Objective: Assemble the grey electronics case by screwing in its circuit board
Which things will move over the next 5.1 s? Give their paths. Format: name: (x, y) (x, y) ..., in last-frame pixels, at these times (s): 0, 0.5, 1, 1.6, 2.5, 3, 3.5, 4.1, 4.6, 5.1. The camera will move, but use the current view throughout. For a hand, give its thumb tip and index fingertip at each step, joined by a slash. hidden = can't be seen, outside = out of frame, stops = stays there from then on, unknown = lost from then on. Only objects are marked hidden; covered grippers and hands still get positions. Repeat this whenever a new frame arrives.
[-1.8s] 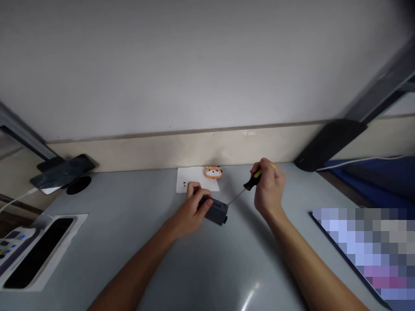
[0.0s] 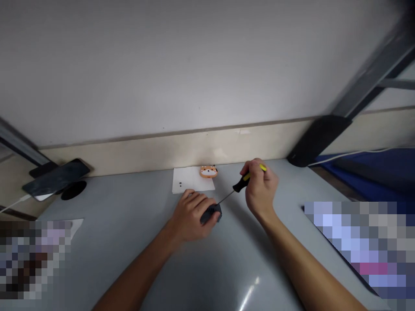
black and yellow screwdriver: (240, 185) (230, 182) (231, 181) (228, 183) (229, 185) (227, 183) (225, 185) (230, 181) stops
left hand: (217, 213)/(216, 208) (224, 218)/(214, 209) (224, 218)/(213, 207) (220, 214)/(211, 205) stops
right hand: (252, 161)/(243, 175) (238, 166)/(241, 158) (246, 159)/(240, 162) (241, 165)/(236, 168) (244, 168)/(240, 174) (251, 164)/(243, 171) (248, 164)/(242, 166) (258, 153)/(246, 161) (248, 156)/(237, 159) (252, 157)/(242, 161)

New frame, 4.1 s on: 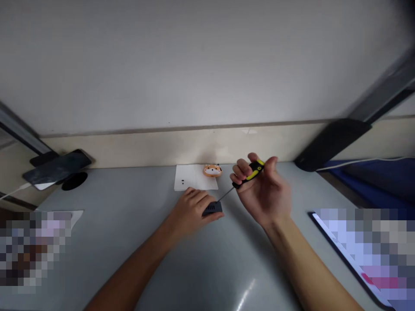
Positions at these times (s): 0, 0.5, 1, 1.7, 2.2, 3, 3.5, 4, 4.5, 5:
right hand: (273, 155)/(259, 163) (262, 157)/(249, 160) (267, 158)/(254, 162) (267, 159)/(253, 165) (271, 158)/(257, 165) (268, 160)/(256, 168) (272, 158)/(254, 166) (266, 157)/(253, 163) (264, 157)/(258, 164) (272, 154)/(255, 162)

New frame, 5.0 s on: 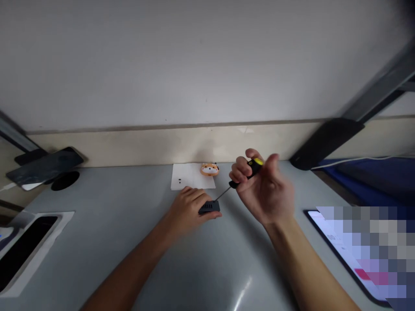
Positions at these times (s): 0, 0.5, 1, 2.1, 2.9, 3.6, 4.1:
right hand: (271, 151)/(255, 160) (269, 153)/(258, 164) (266, 155)/(250, 167) (258, 160)/(245, 163) (264, 155)/(247, 161) (266, 155)/(256, 163) (258, 159)/(249, 158)

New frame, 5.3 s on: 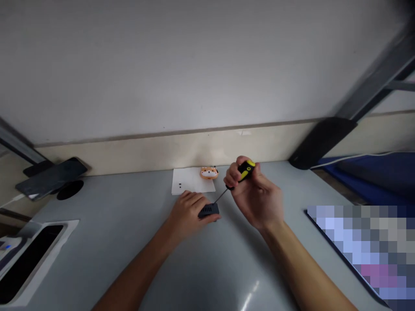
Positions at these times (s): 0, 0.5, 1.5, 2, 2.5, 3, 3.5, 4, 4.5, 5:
right hand: (255, 160)/(241, 163) (257, 160)/(244, 161) (253, 163)/(244, 164) (246, 165)/(234, 171) (249, 154)/(240, 162) (244, 157)/(237, 160) (255, 154)/(239, 157) (242, 159)/(235, 157) (244, 161)/(240, 161) (251, 156)/(244, 160)

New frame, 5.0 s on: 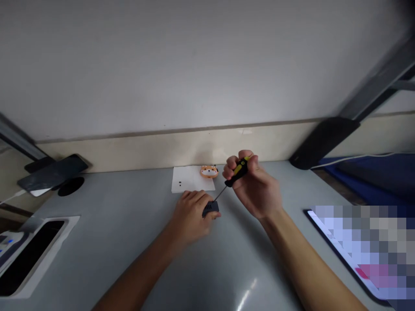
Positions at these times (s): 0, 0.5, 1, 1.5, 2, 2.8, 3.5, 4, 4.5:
right hand: (252, 156)/(245, 159) (253, 155)/(247, 159) (255, 150)/(245, 158) (257, 151)/(243, 156) (257, 151)/(241, 155) (248, 156)/(245, 160) (256, 154)/(247, 163) (256, 152)/(244, 163) (259, 155)/(256, 161)

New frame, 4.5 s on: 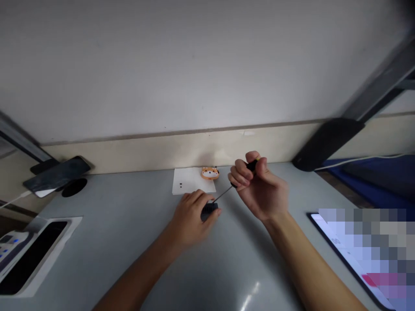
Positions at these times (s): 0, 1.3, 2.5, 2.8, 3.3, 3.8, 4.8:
black and yellow screwdriver: (237, 181) (233, 180) (237, 206) (238, 213) (237, 210) (240, 209) (241, 188)
grey electronics case: (206, 211) (202, 212) (202, 209) (203, 208) (205, 210) (208, 212) (236, 211)
left hand: (218, 210)/(216, 202) (183, 187)/(185, 186) (194, 219)/(200, 208) (197, 211)/(200, 204) (200, 210)/(201, 206) (202, 211)/(202, 205) (187, 204)/(196, 204)
right hand: (258, 157)/(255, 164) (252, 158)/(247, 163) (215, 183)/(217, 190) (213, 195)/(217, 203) (211, 199)/(218, 204) (214, 203)/(223, 204) (234, 168)/(237, 175)

